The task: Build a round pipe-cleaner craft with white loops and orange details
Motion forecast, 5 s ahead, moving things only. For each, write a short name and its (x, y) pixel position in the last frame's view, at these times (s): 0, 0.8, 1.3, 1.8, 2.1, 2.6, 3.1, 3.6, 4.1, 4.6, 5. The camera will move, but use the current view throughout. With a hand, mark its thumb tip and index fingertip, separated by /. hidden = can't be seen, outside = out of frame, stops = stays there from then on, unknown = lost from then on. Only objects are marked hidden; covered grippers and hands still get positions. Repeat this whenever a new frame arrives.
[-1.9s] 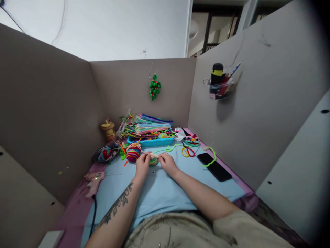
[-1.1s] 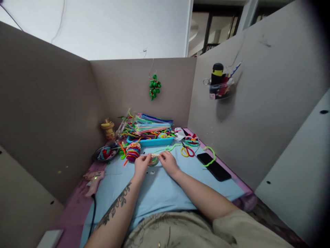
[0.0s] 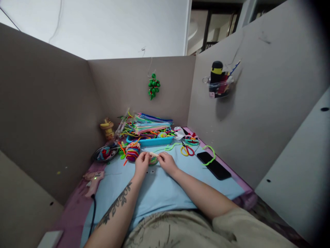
left hand: (149, 154)/(151, 155) (152, 155)/(153, 153) (151, 154)/(151, 154) (149, 155)/(150, 156) (150, 155)/(150, 155) (152, 156)/(153, 153) (150, 154)/(151, 155) (150, 154)/(148, 152) (149, 154)/(141, 154) (152, 154)/(149, 148) (152, 155)/(152, 154)

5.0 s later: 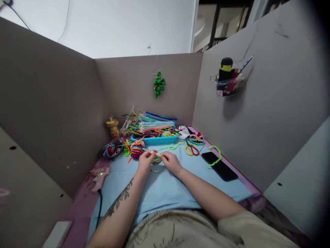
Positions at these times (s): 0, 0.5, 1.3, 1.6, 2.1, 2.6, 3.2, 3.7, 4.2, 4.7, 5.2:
pale yellow-pink coiled pipe cleaner: (158, 154) (158, 154) (158, 155) (158, 156) (158, 152) (156, 154) (157, 155) (156, 153) (154, 153) (150, 151) (133, 145)
thin translucent stick: (156, 154) (156, 153) (155, 152) (156, 153) (157, 151) (157, 154) (158, 155) (157, 154) (157, 153) (158, 153) (166, 142)
left hand: (156, 153)/(156, 152) (155, 152)/(156, 152) (160, 155)/(160, 155) (159, 154)/(159, 154) (155, 151)/(155, 145) (155, 153)/(156, 152) (155, 154)/(158, 153) (154, 151)/(154, 151) (148, 149)/(148, 150) (154, 152)/(152, 149) (137, 145)/(137, 143)
right hand: (161, 156)/(159, 158) (161, 156)/(159, 156) (160, 157)/(157, 158) (160, 156)/(158, 158) (161, 156)/(162, 161) (159, 158)/(159, 162) (158, 157)/(160, 164) (157, 156)/(156, 157) (159, 157)/(157, 152) (160, 156)/(158, 155) (175, 147)/(174, 149)

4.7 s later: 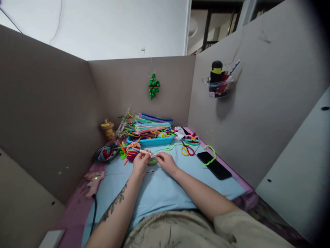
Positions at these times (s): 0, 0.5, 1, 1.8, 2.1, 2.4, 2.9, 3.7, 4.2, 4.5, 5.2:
pale yellow-pink coiled pipe cleaner: (146, 153) (128, 147) (155, 156) (151, 161) (148, 162) (149, 162) (148, 161) stops
thin translucent stick: (154, 155) (161, 144) (173, 156) stops
round pastel pipe-cleaner craft: (152, 161) (152, 161) (152, 161) (152, 161) (152, 161) (147, 159) (145, 158) stops
left hand: (150, 153)/(148, 151) (133, 147)/(132, 145) (152, 159)/(153, 157) (149, 164)/(148, 162) (146, 165)/(146, 162) (146, 165)/(146, 164) (146, 165)/(145, 165) (145, 164)/(145, 163) (145, 163)/(145, 163) stops
right hand: (156, 158)/(154, 157) (171, 148)/(171, 150) (159, 157)/(158, 153) (154, 162)/(155, 161) (152, 163)/(153, 162) (150, 163)/(152, 163) (150, 163)/(151, 161) (154, 160)/(154, 160) (153, 160)/(153, 161) (153, 161)/(153, 162) (150, 161)/(151, 159)

